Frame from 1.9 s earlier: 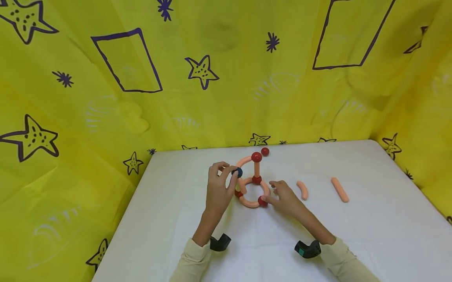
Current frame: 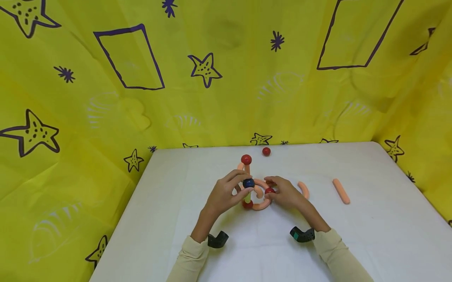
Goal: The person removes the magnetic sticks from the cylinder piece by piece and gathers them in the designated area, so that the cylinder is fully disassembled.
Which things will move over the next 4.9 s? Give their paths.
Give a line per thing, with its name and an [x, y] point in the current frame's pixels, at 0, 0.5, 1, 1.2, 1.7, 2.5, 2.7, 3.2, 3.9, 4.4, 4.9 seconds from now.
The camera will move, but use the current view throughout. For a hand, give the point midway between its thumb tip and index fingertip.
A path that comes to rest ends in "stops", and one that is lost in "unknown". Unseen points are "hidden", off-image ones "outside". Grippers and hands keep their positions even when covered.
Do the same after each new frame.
curved peach magnetic stick: [258, 191] [264, 189] [264, 189] [264, 189] [265, 191] [267, 196] [269, 196] [273, 192] [303, 185] [311, 191] [311, 191]
right hand: [268, 187] [268, 184] [269, 177] [266, 186] [264, 188] [262, 189] [264, 188] [269, 184] [302, 176] [309, 184] [313, 186]

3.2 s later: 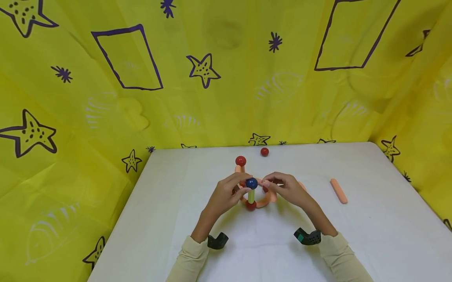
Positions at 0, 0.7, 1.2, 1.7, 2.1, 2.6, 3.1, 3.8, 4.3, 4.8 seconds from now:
curved peach magnetic stick: [271, 192] [302, 185] [309, 190] stops
curved peach magnetic stick: [237, 169] [238, 170] [238, 170] [238, 170] [238, 170] [238, 170] [238, 170] [241, 180] [245, 184] [245, 183]
right hand: [268, 184] [300, 176] [307, 184] [311, 186] [309, 186] [306, 177] [274, 184] [265, 185] [264, 182] [262, 176]

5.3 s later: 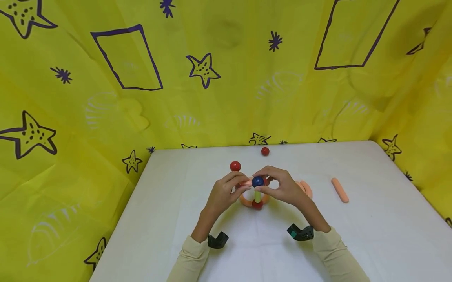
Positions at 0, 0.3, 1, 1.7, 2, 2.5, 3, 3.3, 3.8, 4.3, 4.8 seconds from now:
curved peach magnetic stick: [246, 183] [245, 183] [244, 186] [240, 183] [240, 180] [240, 179] [240, 178] [240, 178] [240, 178] [236, 180] [233, 180]
left hand: [253, 186] [252, 186] [252, 189] [251, 191] [249, 190] [241, 187] [242, 186] [243, 184] [243, 185] [241, 184] [239, 183]
right hand: [259, 184] [259, 184] [259, 184] [259, 185] [259, 185] [258, 185] [263, 171] [262, 164] [242, 165] [241, 167] [240, 168]

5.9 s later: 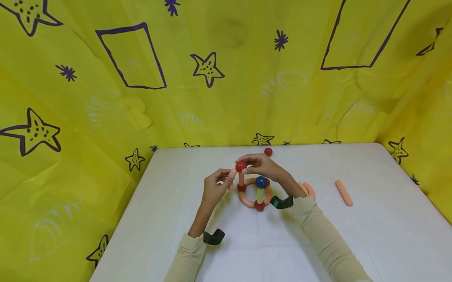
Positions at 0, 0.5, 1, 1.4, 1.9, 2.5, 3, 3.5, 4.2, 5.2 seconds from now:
curved peach magnetic stick: [232, 177] [229, 177] [215, 185] [214, 190] stops
left hand: [238, 174] [236, 175] [221, 181] [217, 186] [217, 187] [217, 187] [233, 176] [246, 176] stops

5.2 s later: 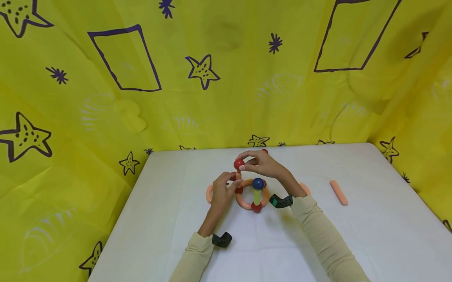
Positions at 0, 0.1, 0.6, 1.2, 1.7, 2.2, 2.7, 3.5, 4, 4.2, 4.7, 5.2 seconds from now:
red magnetic ball: [239, 164] [239, 162] [250, 158] [272, 160] [273, 154] stops
left hand: [245, 179] [244, 178] [244, 178] [243, 178] [243, 179] [242, 178] [240, 178] [243, 182] [260, 193] [263, 194] stops
right hand: [243, 166] [243, 165] [253, 157] [275, 160] [277, 154] [277, 155] [277, 155] [284, 151] [266, 172] [261, 183] [258, 187] [260, 187]

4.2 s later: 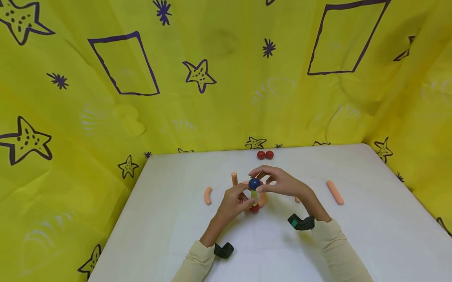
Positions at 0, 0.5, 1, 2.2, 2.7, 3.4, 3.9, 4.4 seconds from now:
blue magnetic ball: [254, 184] [255, 184] [254, 184] [255, 177] [273, 159] [280, 156] stops
right hand: [257, 183] [255, 187] [256, 187] [257, 180] [274, 158] [282, 157] stops

